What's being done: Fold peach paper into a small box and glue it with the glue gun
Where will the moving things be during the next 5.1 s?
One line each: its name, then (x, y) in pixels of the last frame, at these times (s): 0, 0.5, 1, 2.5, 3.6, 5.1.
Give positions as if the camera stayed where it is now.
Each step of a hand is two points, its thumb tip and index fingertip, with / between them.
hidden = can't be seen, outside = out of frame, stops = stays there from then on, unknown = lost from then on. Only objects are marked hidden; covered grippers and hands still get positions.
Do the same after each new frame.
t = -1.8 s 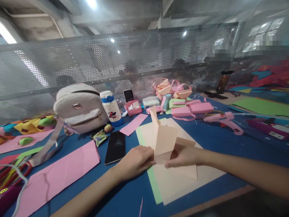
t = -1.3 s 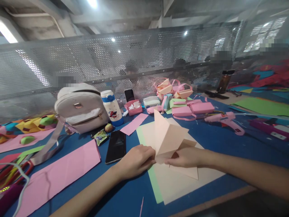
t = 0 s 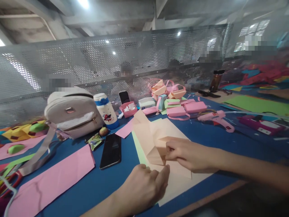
creased peach paper: (157, 149) (157, 147) (154, 146) (154, 153) (150, 145) (151, 144)
left hand: (162, 181)/(168, 166) (164, 180)/(165, 180) (167, 186)/(160, 192) (153, 160)/(150, 150) (152, 159)/(145, 134) (158, 152)/(155, 136)
right hand: (172, 158)/(168, 167) (167, 170)/(168, 160) (164, 167)/(164, 163) (155, 153)/(154, 156) (162, 151)/(159, 158) (162, 139)/(161, 142)

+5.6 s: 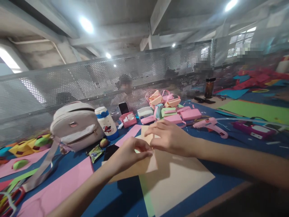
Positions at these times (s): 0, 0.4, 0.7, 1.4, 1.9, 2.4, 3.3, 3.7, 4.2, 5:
creased peach paper: (144, 162) (141, 156) (149, 161) (142, 166) (145, 171) (147, 171) (149, 176) (150, 176) (149, 176) (146, 174)
pink hot glue gun: (210, 124) (210, 124) (210, 124) (210, 124) (210, 124) (209, 124) (181, 136) (180, 135) (179, 134) (179, 132)
left hand: (153, 153)/(152, 157) (144, 130)/(151, 134) (147, 140)/(155, 135) (142, 130)/(141, 122) (140, 136)/(143, 140) (141, 137)/(144, 139) (140, 142)/(144, 144) (140, 142)/(144, 145) (139, 143)/(144, 145) (134, 138)/(141, 141)
right hand: (150, 143)/(151, 144) (154, 131)/(153, 137) (154, 138)/(151, 135) (156, 142)/(148, 137) (213, 139)/(210, 143) (212, 129)/(212, 129) (184, 144)/(185, 147) (184, 141)/(192, 150) (183, 140)/(188, 148) (182, 139)/(188, 147)

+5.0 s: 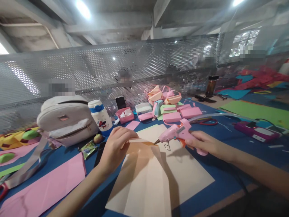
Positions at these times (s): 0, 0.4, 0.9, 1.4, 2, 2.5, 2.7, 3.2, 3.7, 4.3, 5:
creased peach paper: (141, 175) (134, 169) (133, 163) stops
pink hot glue gun: (180, 132) (180, 132) (183, 120) (154, 126) (149, 139) (150, 141) (150, 141) (149, 134) (171, 119) (183, 113) (187, 114)
left hand: (129, 136)/(137, 140) (130, 127)/(138, 128) (177, 159)/(177, 151) (177, 146)/(177, 149) (169, 160)/(169, 161) (169, 162)/(169, 158) (168, 162)/(168, 158) (169, 155)/(169, 152) (193, 139)/(189, 141) (154, 125)/(157, 129) (147, 131)/(149, 123)
right hand: (183, 140)/(189, 148) (183, 140)/(193, 149) (184, 129)/(186, 139) (168, 138)/(154, 133) (179, 133)/(179, 134) (179, 132)/(179, 139) (178, 132)/(179, 140) (178, 126)/(170, 123) (185, 134)/(173, 135) (180, 122)/(177, 124) (185, 121)/(183, 125)

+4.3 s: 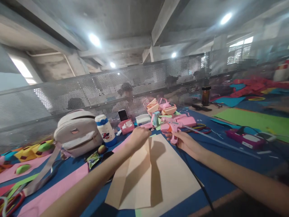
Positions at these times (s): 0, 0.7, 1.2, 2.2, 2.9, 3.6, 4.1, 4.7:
creased peach paper: (135, 172) (135, 174) (138, 187) (141, 187) stops
pink hot glue gun: (172, 125) (175, 125) (172, 129) (173, 143) (168, 151) stops
left hand: (150, 136)/(153, 139) (145, 141)/(147, 134) (136, 150)/(138, 152) (131, 155)/(133, 161) (130, 165)/(132, 165) stops
right hand: (170, 133)/(168, 134) (173, 131)/(174, 135) (172, 135)/(177, 142) (172, 155)/(171, 154) (165, 159)/(168, 168) (165, 161)/(170, 169) (164, 161)/(175, 171) (165, 160)/(175, 170)

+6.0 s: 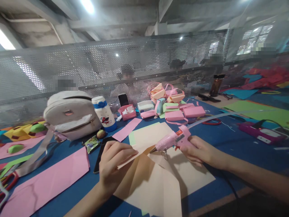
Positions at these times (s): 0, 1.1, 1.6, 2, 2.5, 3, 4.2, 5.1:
creased peach paper: (149, 178) (148, 177) (148, 175) (140, 158) (138, 148) stops
pink hot glue gun: (177, 139) (183, 136) (186, 140) (176, 120) (168, 119) (169, 121) (170, 121) (181, 122)
left hand: (134, 152)/(138, 154) (134, 152)/(137, 154) (133, 151)/(138, 153) (131, 133)/(137, 134) (159, 102)/(162, 103) (192, 112)/(197, 111) (193, 112)/(194, 111) (146, 115)/(143, 113)
right hand: (179, 147)/(192, 155) (181, 144)/(189, 153) (185, 149)/(183, 150) (177, 125)/(178, 132) (168, 122)/(171, 128) (170, 124)/(172, 130) (171, 125)/(170, 128) (183, 125)/(187, 133)

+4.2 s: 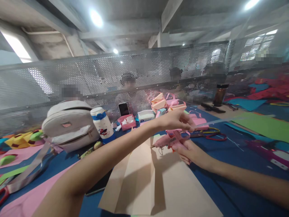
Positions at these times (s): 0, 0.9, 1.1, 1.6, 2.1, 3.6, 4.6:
creased peach paper: (135, 172) (135, 167) (134, 167) (133, 169) (135, 170) (138, 190) (138, 191)
pink hot glue gun: (170, 139) (182, 141) (184, 140) (184, 142) (187, 140) (170, 163) (170, 162)
left hand: (195, 132)/(196, 132) (146, 128)/(142, 125) (147, 133)/(146, 126) (151, 136)/(156, 132) (146, 136)/(147, 136) (122, 175)/(136, 167) (122, 173)/(136, 168)
right hand: (171, 145)/(170, 146) (183, 146)/(189, 154) (185, 145)/(189, 154) (185, 147)/(191, 155) (187, 146)/(195, 156) (169, 169)/(172, 179) (170, 170)/(176, 181)

